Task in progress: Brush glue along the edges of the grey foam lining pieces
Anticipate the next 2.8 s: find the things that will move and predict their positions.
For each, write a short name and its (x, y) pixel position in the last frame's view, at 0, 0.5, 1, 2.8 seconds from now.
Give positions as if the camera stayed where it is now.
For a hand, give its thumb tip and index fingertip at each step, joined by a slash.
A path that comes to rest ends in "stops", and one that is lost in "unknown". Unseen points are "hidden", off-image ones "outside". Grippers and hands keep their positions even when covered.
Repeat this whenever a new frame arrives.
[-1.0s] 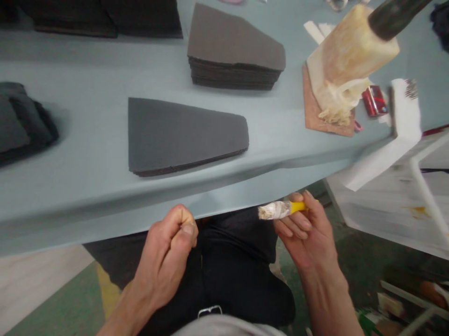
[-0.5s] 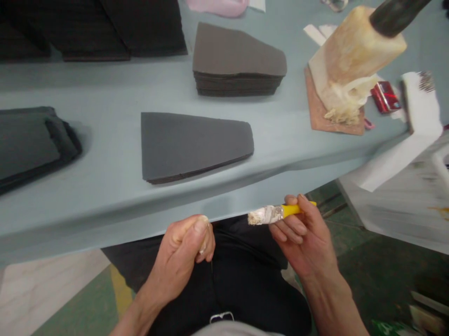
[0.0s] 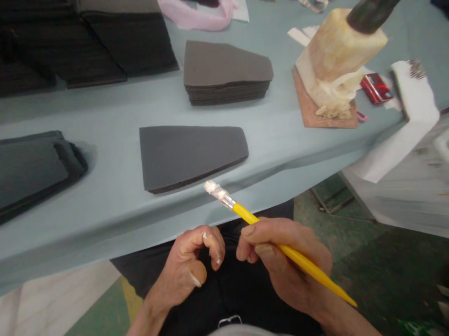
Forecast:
yellow-handled glue brush: (258, 225) (255, 225) (261, 216) (282, 219)
left hand: (202, 270)/(215, 267) (194, 246)/(221, 266) (223, 235)/(219, 248) (171, 223)/(187, 228)
right hand: (247, 244)/(238, 250) (240, 237)/(234, 240) (247, 228)/(241, 228) (277, 219)/(261, 205)

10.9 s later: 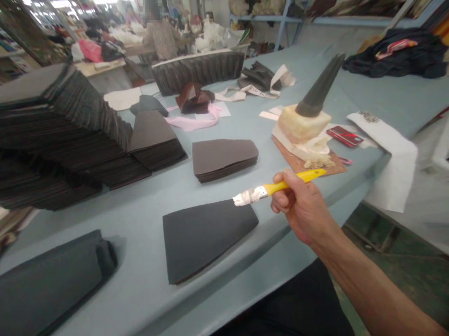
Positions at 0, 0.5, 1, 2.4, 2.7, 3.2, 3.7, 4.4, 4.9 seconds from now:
yellow-handled glue brush: (279, 187) (264, 151) (228, 144) (224, 142) (238, 136) (265, 131) (285, 125) (215, 114) (204, 119)
right hand: (277, 166)/(276, 180) (265, 133)/(259, 153) (225, 134)/(226, 144) (215, 140)/(222, 150) (227, 133)/(234, 144) (257, 127)/(261, 136) (277, 118)/(280, 129) (207, 103)/(214, 120) (194, 111)/(202, 124)

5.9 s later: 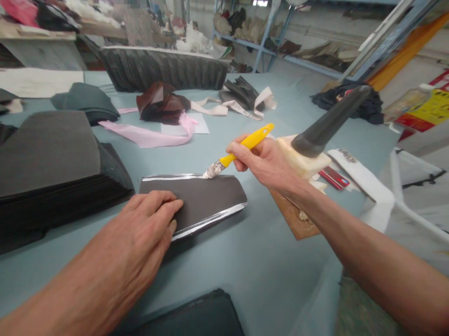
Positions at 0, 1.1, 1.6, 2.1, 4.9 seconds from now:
yellow-handled glue brush: (236, 153) (264, 197) (272, 201) (315, 215) hidden
grey foam lining piece: (194, 201) (194, 201) (194, 201) (194, 201) outside
left hand: (174, 222)/(185, 212) (164, 256)/(176, 208) (166, 246)/(172, 212) (177, 241)/(170, 209) unknown
right hand: (221, 141)/(232, 161) (253, 183)/(250, 193) (267, 185)/(258, 195) (321, 201)/(297, 205) unknown

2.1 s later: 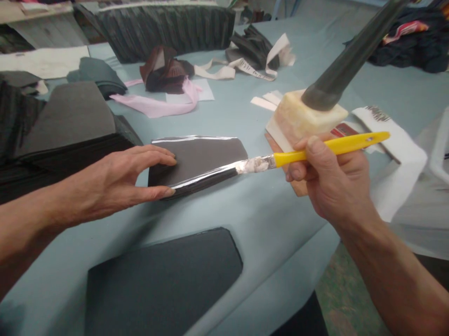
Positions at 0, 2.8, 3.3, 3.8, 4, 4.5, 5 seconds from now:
yellow-handled glue brush: (303, 155) hidden hidden hidden hidden (288, 275) (264, 259)
grey foam lining piece: (196, 161) outside outside outside (135, 306) (171, 260) (171, 257)
left hand: (179, 182)/(176, 166) outside unknown

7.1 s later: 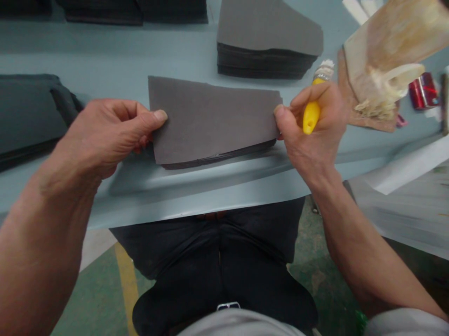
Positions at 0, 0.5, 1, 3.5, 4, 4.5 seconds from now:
yellow-handled glue brush: (316, 98) (316, 98) (316, 99) (302, 99) (303, 93) (306, 97)
right hand: (272, 111)/(292, 109) (273, 110)/(291, 108) (275, 110)/(293, 110) (266, 119)/(277, 114) (268, 124)/(274, 117) (270, 127)/(275, 120)

